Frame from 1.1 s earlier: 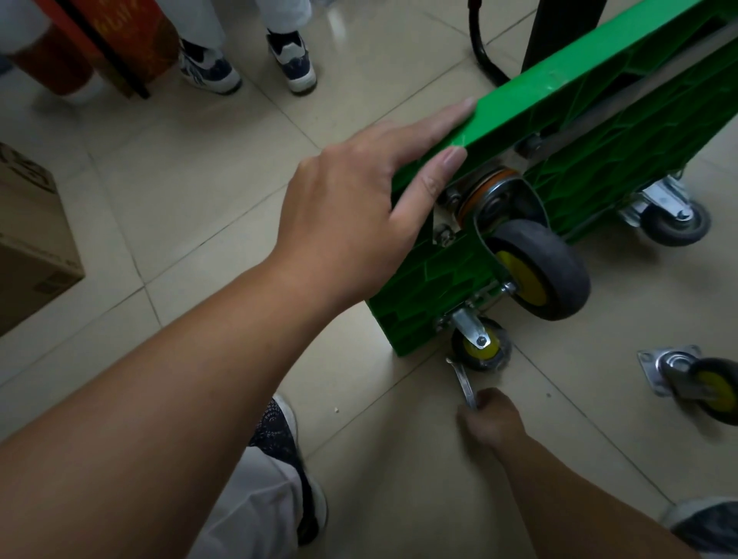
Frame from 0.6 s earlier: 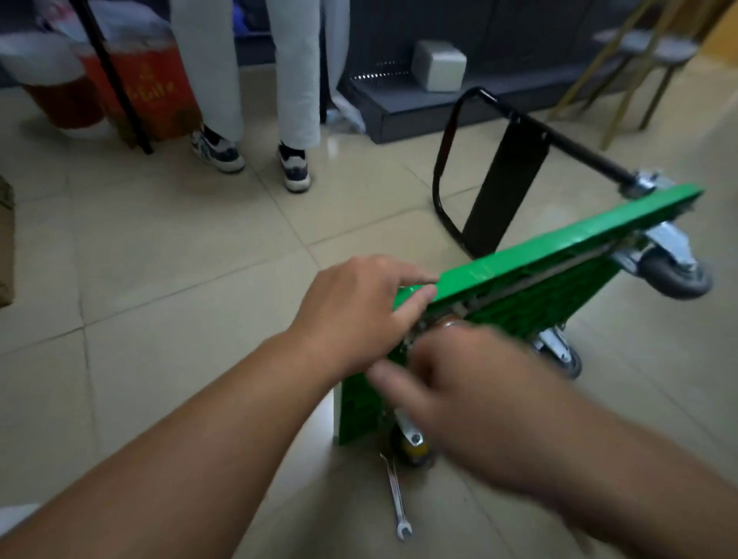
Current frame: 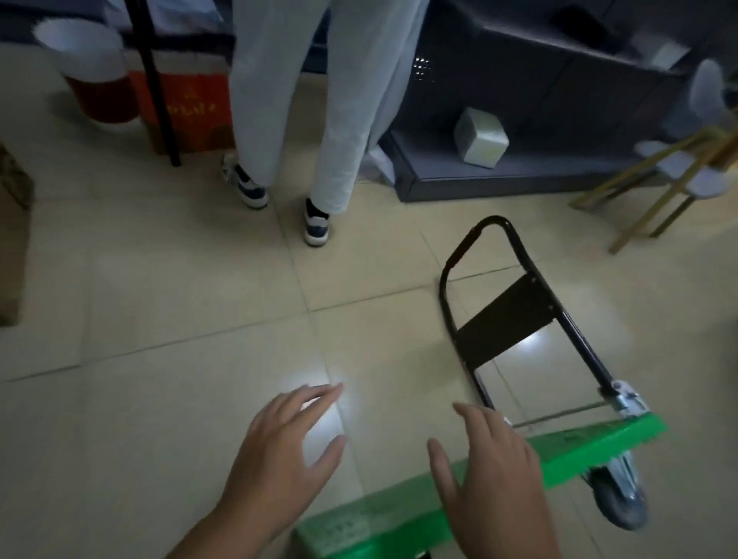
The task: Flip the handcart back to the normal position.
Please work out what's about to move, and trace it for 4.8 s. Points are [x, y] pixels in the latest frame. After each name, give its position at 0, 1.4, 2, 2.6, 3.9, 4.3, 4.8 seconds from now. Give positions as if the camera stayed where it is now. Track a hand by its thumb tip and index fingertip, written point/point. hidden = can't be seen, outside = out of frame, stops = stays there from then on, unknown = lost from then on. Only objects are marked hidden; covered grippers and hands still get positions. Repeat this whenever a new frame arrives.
green handcart with black handle: [444, 496] [444, 496] [444, 496] [599, 356] outside outside outside
left hand: [336, 441]/[341, 390] [547, 55]/[557, 80] [564, 217]/[564, 226] [508, 233]/[519, 234] outside outside outside
right hand: [426, 446]/[445, 412] [602, 131]/[611, 152] [559, 235]/[554, 251] [556, 272]/[549, 264] [650, 282]/[630, 264] outside [688, 232]/[683, 229]

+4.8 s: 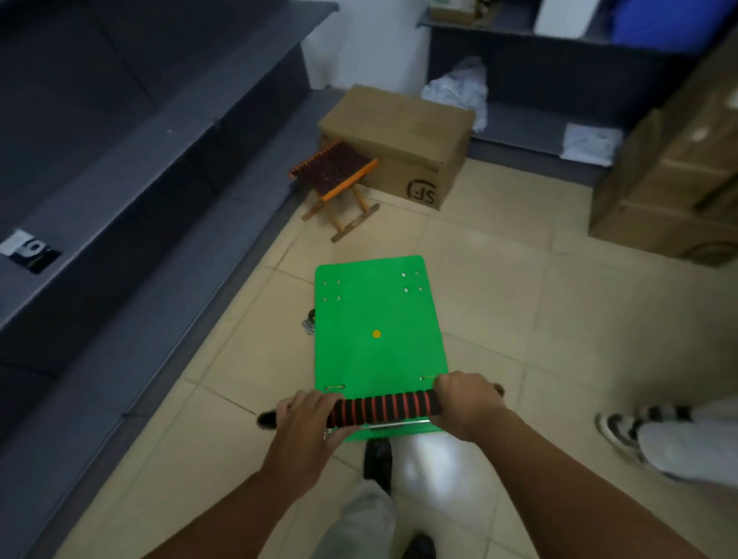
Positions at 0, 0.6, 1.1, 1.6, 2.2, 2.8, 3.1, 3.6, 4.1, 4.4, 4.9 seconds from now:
green handcart with black handle: [376, 337] [366, 454] outside outside outside [380, 440] [407, 379] [426, 332] [402, 395] [369, 487] outside
left hand: [355, 427]/[341, 409] outside outside outside outside outside/[302, 529] [347, 459]/[333, 432] [376, 383]/[369, 353] [328, 499]/[315, 467] outside outside
right hand: [434, 411]/[440, 405] outside outside outside outside outside [408, 483]/[433, 465] [432, 403]/[452, 391] [397, 527]/[427, 498] outside outside

